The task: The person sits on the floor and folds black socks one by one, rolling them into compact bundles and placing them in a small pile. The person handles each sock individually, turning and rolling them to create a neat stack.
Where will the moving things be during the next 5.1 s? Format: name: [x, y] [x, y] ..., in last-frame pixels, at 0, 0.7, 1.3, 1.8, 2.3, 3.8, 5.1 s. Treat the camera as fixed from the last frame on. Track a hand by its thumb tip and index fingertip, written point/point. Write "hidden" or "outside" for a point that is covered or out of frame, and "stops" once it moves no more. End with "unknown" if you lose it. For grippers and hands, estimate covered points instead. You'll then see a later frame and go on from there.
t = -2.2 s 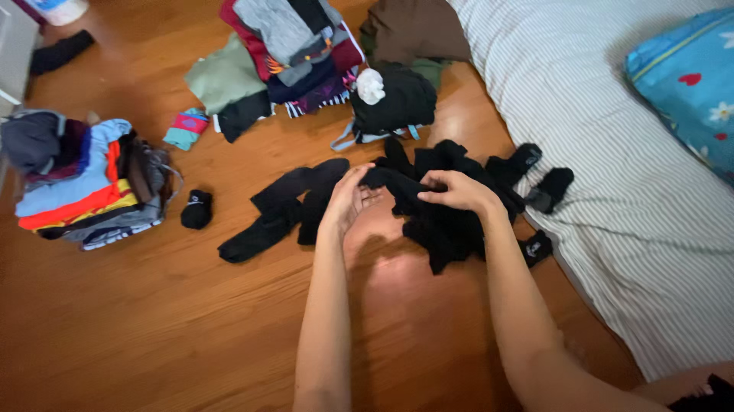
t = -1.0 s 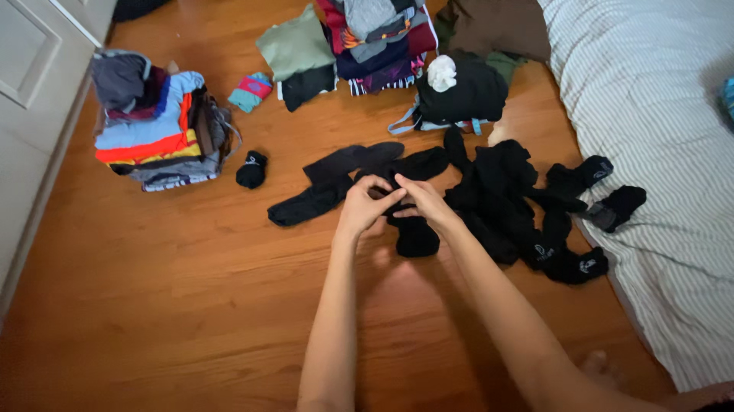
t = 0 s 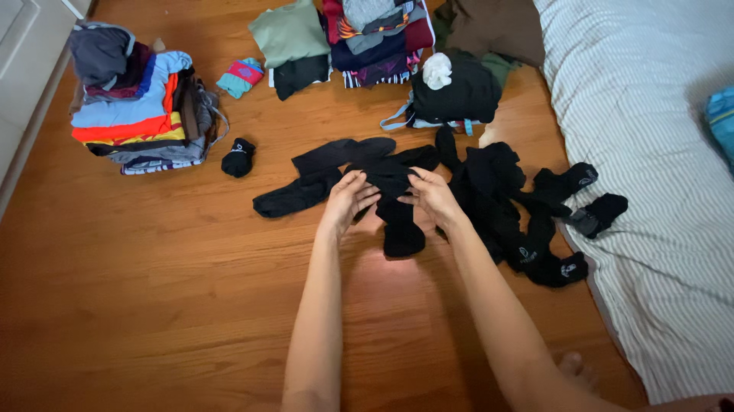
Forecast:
long black sock: [395, 204] [392, 204] [409, 176] [393, 190] [395, 180] [388, 198] [398, 206]
left hand: [362, 175]/[366, 178] [359, 170]/[371, 167] [404, 217]/[396, 193] [334, 178]/[343, 177] [345, 165]/[357, 159] [384, 201]/[382, 188] [386, 197]/[380, 192]
right hand: [411, 175]/[400, 175] [421, 173]/[402, 172] [453, 148]/[439, 156] [476, 161]/[463, 159] [443, 166]/[432, 164] [403, 184]/[413, 182] [405, 200]/[401, 185]

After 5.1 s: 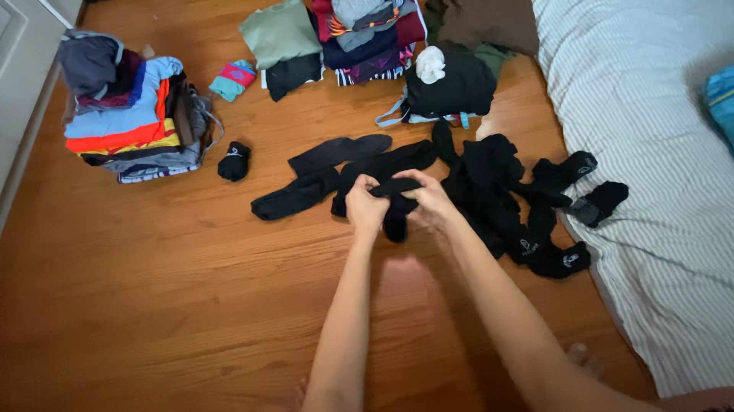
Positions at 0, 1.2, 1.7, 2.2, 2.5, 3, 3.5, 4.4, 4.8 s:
long black sock: [396, 201] [388, 186] [390, 179] [399, 193] [383, 204] [383, 178] [353, 186] [308, 222] [307, 223]
left hand: [383, 193]/[377, 188] [388, 195]/[382, 191] [384, 187]/[379, 186] [382, 170]/[391, 173] [368, 164]/[382, 170] [323, 168]/[337, 165] [260, 201]/[270, 181] [376, 206]/[374, 187] [407, 195]/[407, 184]
right hand: [402, 195]/[398, 180] [394, 183]/[391, 166] [396, 186]/[394, 165] [395, 183]/[394, 179] [382, 205]/[369, 201] [411, 177]/[408, 178] [446, 154]/[436, 157] [466, 193]/[472, 180] [525, 134]/[506, 135]

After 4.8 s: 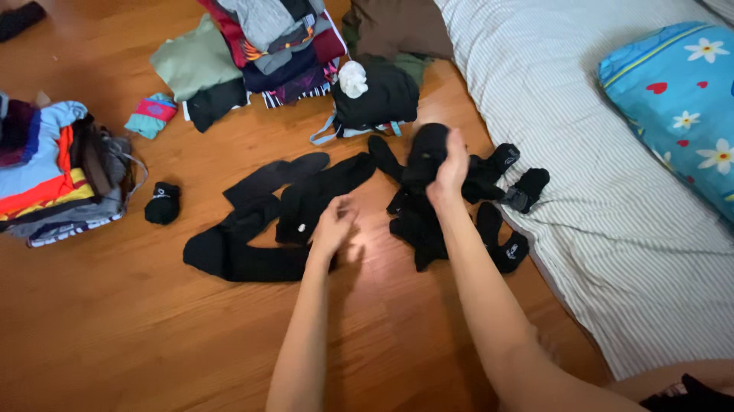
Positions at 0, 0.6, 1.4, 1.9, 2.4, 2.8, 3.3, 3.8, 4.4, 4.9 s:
long black sock: [427, 158] [339, 189] [339, 194] [356, 202] [344, 205] [342, 207] [352, 210] [347, 214] [358, 214] [355, 211]
left hand: [353, 208]/[352, 197] [292, 180]/[282, 174] [370, 192]/[365, 196] [365, 197]/[370, 198] [317, 203]/[332, 197] [310, 197]/[326, 192] [335, 207]/[329, 208] [336, 220]/[332, 217] [349, 215]/[341, 209] [357, 217]/[350, 214]
right hand: [450, 133]/[434, 136] [368, 188]/[367, 187] [368, 176]/[371, 201] [370, 190]/[368, 197] [365, 188]/[359, 193] [362, 186]/[352, 190] [362, 205]/[359, 197] [359, 210]/[352, 197] [361, 204]/[358, 191] [364, 207]/[358, 194]

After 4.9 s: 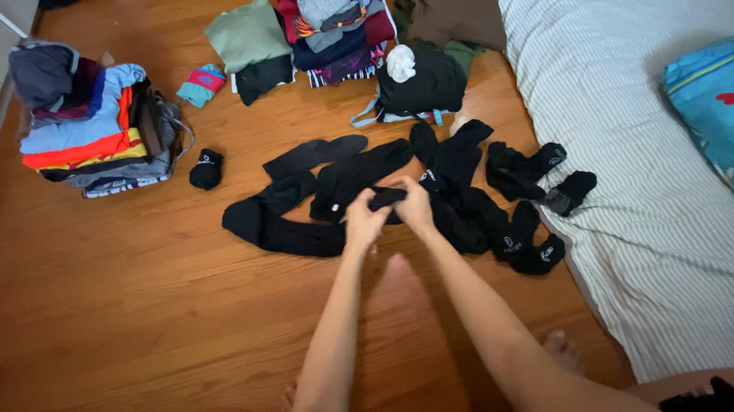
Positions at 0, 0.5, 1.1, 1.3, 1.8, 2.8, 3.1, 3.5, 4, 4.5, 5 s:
long black sock: [388, 201] [378, 206] [392, 199] [376, 200] [384, 205] [377, 204] [390, 209] [385, 201] [396, 209] [372, 197] [347, 198]
left hand: [389, 207]/[382, 203] [362, 206]/[355, 195] [389, 207]/[385, 193] [364, 198]/[358, 192] [386, 211]/[379, 201] [369, 208]/[371, 196] [387, 218]/[390, 205] [363, 193]/[370, 188] [377, 193]/[383, 184] [362, 198]/[365, 199] [324, 193]/[327, 187]
right hand: [396, 198]/[392, 185] [385, 210]/[376, 187] [399, 198]/[392, 185] [381, 203]/[376, 190] [392, 206]/[392, 189] [383, 198]/[383, 184] [402, 203]/[393, 190] [391, 202]/[382, 188] [408, 210]/[387, 199] [382, 193]/[375, 192] [362, 189]/[356, 191]

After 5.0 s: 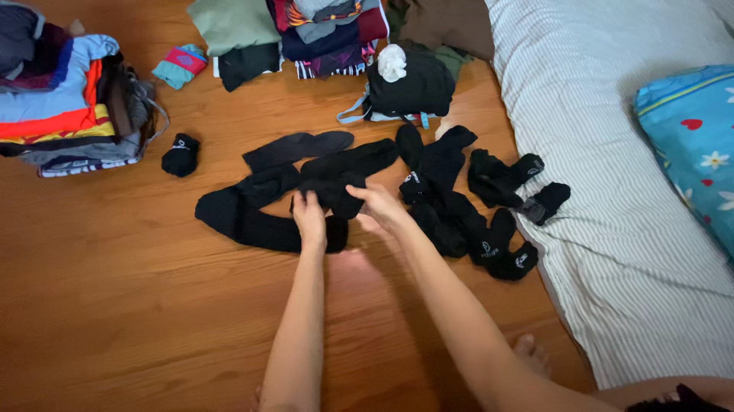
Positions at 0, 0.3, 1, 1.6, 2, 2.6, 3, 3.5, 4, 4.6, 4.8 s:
long black sock: [259, 229] [259, 229] [259, 229] [259, 229] [259, 229] [273, 250] [264, 249] [311, 274] hidden outside [458, 410]
long black sock: [334, 195] [322, 196] [328, 192] [312, 202] [318, 214] [358, 229] [354, 228] [328, 228] [374, 222] [368, 228] [362, 229]
left hand: [310, 189]/[313, 183] [274, 186]/[272, 181] [270, 186]/[277, 176] [212, 200]/[222, 189] [219, 215]/[210, 217] [343, 230]/[339, 215] [345, 218]/[338, 216] [251, 162]/[257, 162] [333, 162]/[342, 145] [348, 164]/[349, 151] [329, 167]/[340, 159]
right hand: [350, 187]/[343, 188] [361, 187]/[359, 187] [387, 180]/[386, 176] [387, 170]/[394, 182] [382, 169]/[388, 175] [369, 204]/[374, 198] [380, 199]/[370, 192] [356, 190]/[341, 185] [351, 168]/[340, 162] [355, 158]/[348, 152] [361, 156]/[356, 147]

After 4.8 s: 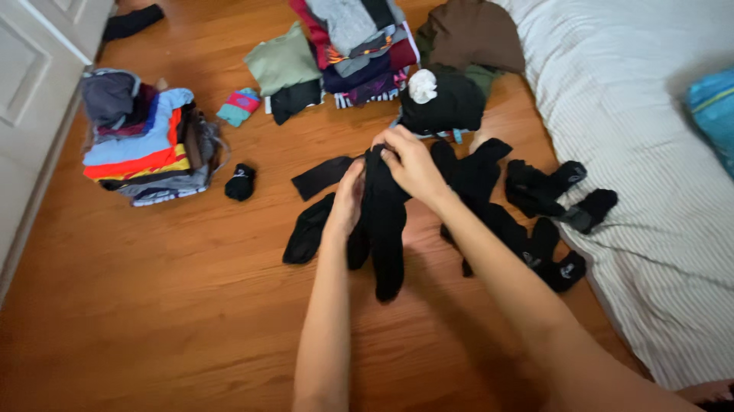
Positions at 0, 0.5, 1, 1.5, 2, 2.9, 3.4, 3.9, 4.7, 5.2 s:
long black sock: [378, 220] [375, 220] [411, 197] [361, 231] [410, 206] [394, 197] [394, 198] [369, 204] [242, 174] [230, 198]
long black sock: [388, 222] [374, 228] [410, 206] [362, 242] [410, 214] [393, 203] [396, 203] [371, 208] [244, 175] [233, 198]
left hand: [358, 169]/[368, 162] [371, 172]/[366, 166] [402, 186]/[391, 173] [332, 186]/[324, 177] [419, 197]/[409, 179] [375, 183]/[380, 177] [393, 184]/[390, 174] [356, 198]/[356, 197] [255, 187]/[235, 183] [351, 225]/[336, 205]
right hand: [383, 154]/[378, 146] [371, 185]/[366, 161] [400, 162]/[402, 156] [365, 214]/[356, 190] [408, 181]/[409, 173] [401, 184]/[406, 179] [401, 178]/[413, 183] [369, 201]/[370, 188] [347, 231]/[354, 230] [371, 244]/[369, 236]

